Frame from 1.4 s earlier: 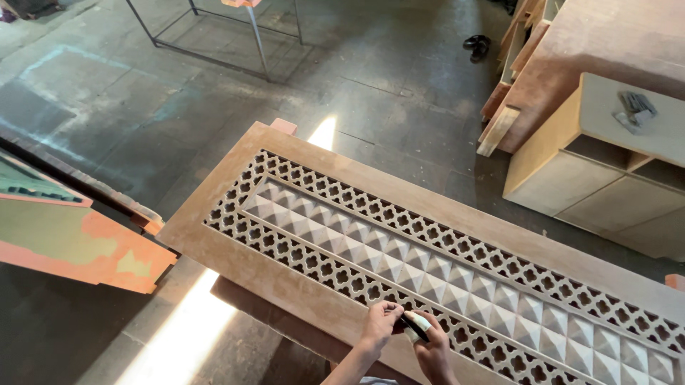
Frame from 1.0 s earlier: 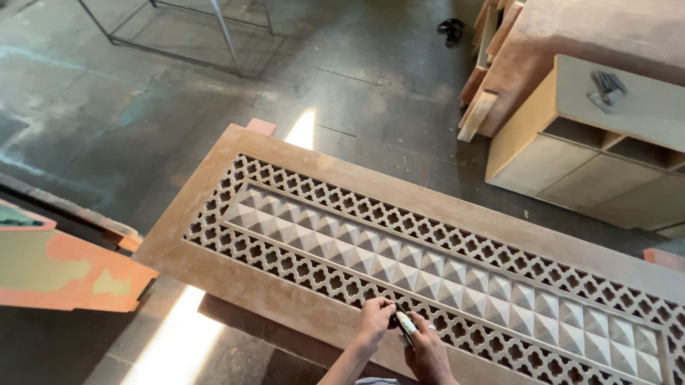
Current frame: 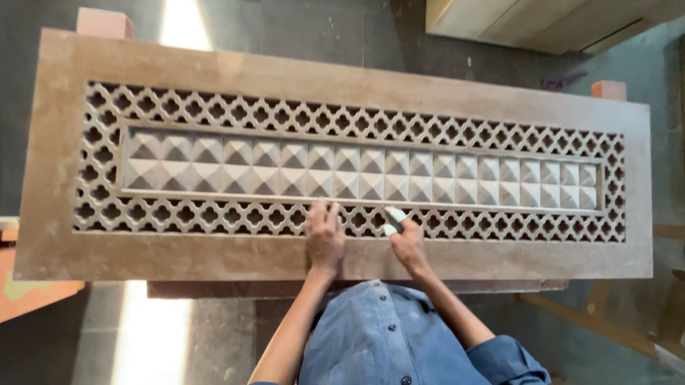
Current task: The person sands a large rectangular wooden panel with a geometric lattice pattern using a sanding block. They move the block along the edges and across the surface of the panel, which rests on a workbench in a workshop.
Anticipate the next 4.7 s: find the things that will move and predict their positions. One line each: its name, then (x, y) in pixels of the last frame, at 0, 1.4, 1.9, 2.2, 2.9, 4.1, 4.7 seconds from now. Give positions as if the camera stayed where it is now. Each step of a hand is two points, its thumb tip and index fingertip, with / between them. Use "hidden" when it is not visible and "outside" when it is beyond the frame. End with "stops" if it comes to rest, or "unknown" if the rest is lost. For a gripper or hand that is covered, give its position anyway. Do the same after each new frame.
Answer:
folded dark gray sandpaper: (394, 222) (371, 225) (370, 224) (371, 231) (370, 230) (370, 227) (398, 217)
right hand: (387, 227)/(388, 210) (391, 228)/(384, 226) (379, 235)/(373, 233) (391, 230)/(376, 228) (390, 232)/(386, 228) (387, 234)/(386, 235) (404, 228)/(396, 222)

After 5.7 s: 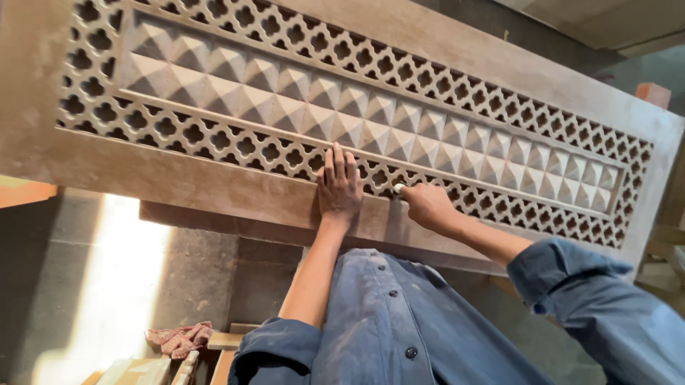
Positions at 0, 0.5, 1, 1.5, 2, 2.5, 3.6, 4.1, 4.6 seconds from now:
folded dark gray sandpaper: (397, 192) (390, 189) (373, 190) (378, 193) (397, 181) (394, 181) (392, 186) (392, 183) (385, 185)
left hand: (357, 174)/(346, 152) (360, 173)/(347, 151) (364, 176)/(357, 150) (362, 177)/(355, 151) (360, 179)/(354, 151) (364, 179)/(358, 153) (373, 172)/(361, 152) (371, 173)/(358, 152) (366, 170)/(355, 150)
right hand: (416, 200)/(408, 195) (406, 201)/(397, 198) (389, 200)/(386, 194) (392, 201)/(392, 200) (401, 189)/(391, 175) (409, 190)/(402, 184) (394, 186)/(391, 185) (399, 190)/(395, 189) (390, 198)/(382, 192)

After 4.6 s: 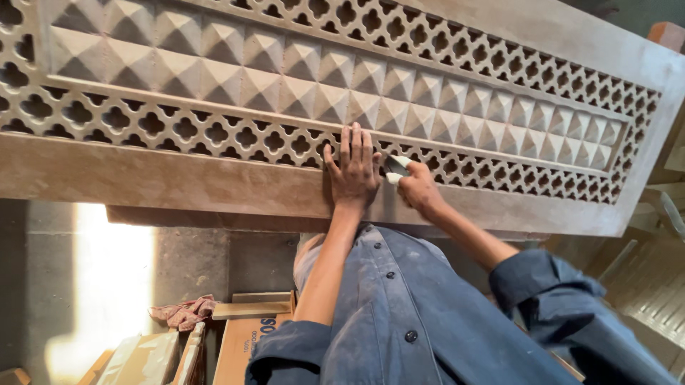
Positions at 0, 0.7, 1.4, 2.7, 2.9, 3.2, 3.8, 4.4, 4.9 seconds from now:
folded dark gray sandpaper: (395, 167) (391, 163) (422, 156) (380, 197) (376, 185) (360, 150) (357, 138) (360, 130) (360, 151)
left hand: (375, 154)/(362, 132) (374, 151)/(363, 128) (371, 150)/(363, 136) (407, 200)/(394, 194) (394, 179)/(385, 178) (372, 151)/(362, 155) (361, 139)/(362, 140) (356, 136)/(354, 137) (351, 140)/(350, 138)
right hand: (399, 181)/(391, 174) (406, 183)/(405, 182) (425, 162)/(415, 158) (399, 190)/(387, 178) (392, 179)/(386, 164) (401, 166)/(395, 155) (397, 159)/(390, 137) (389, 156)/(383, 134) (383, 152)/(381, 134)

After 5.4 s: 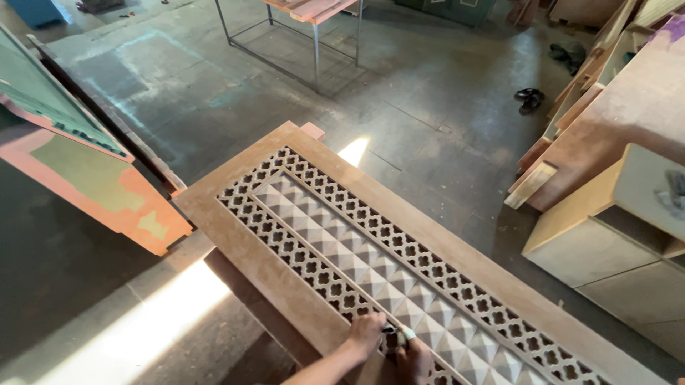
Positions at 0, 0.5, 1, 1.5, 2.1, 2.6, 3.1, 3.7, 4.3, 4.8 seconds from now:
folded dark gray sandpaper: (387, 330) (382, 325) (388, 341) (379, 326) (381, 344) (402, 352) (416, 365) (431, 372) (455, 376) (466, 379)
left hand: (378, 324)/(381, 322) (384, 326)/(381, 329) (383, 331)/(387, 326) (397, 332)/(395, 337) (388, 358)/(381, 355) (407, 373)/(405, 368) (425, 380)/(410, 380) (430, 375)/(430, 371) (415, 339)/(397, 325) (416, 340)/(400, 325)
right hand: (400, 340)/(401, 321) (406, 337)/(405, 325) (409, 344)/(409, 323) (408, 348)/(409, 326) (396, 355)/(399, 336) (408, 352)/(406, 338) (429, 371)/(425, 352) (432, 373)/(430, 361) outside outside/(465, 383)

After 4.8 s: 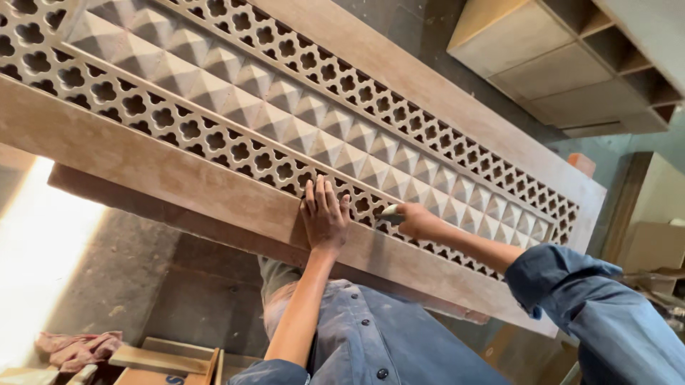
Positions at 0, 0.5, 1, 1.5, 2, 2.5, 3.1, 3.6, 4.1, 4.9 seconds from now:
left hand: (348, 196)/(328, 180) (354, 197)/(330, 180) (357, 198)/(331, 181) (357, 200)/(331, 182) (356, 202)/(333, 182) (356, 203)/(334, 183) stops
right hand: (406, 228)/(390, 221) (396, 227)/(388, 218) (403, 233)/(394, 223) (405, 226)/(397, 225) (392, 227)/(392, 225) (383, 225)/(383, 223) (384, 224)/(382, 218) (399, 211)/(392, 214) (398, 230)/(399, 228) (415, 219)/(403, 210)

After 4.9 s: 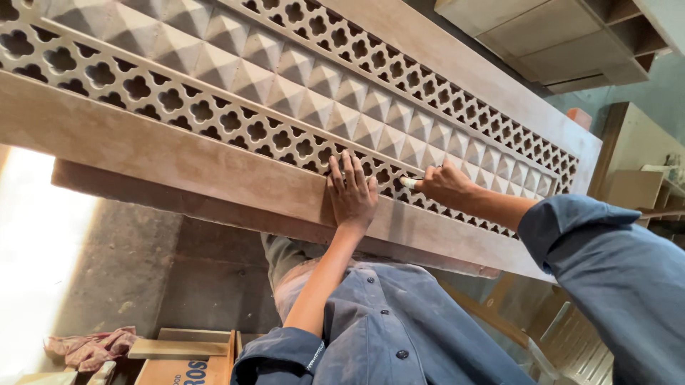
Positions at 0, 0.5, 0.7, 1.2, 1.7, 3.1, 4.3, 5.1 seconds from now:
folded dark gray sandpaper: (409, 186) (414, 179) (409, 184) (412, 185) (409, 198) (411, 183) (400, 189) (429, 191)
left hand: (374, 177)/(354, 155) (378, 179)/(357, 155) (377, 176)/(358, 153) (370, 173)/(349, 152) (368, 172)/(347, 151) (366, 172)/(345, 150) (363, 168)/(342, 147) (374, 175)/(360, 166)
right hand: (427, 186)/(414, 178) (434, 182)/(427, 178) (422, 200)/(413, 184) (425, 198)/(414, 194) (432, 206)/(422, 200) (421, 189)/(419, 193) (422, 201)/(417, 196) (427, 201)/(422, 200)

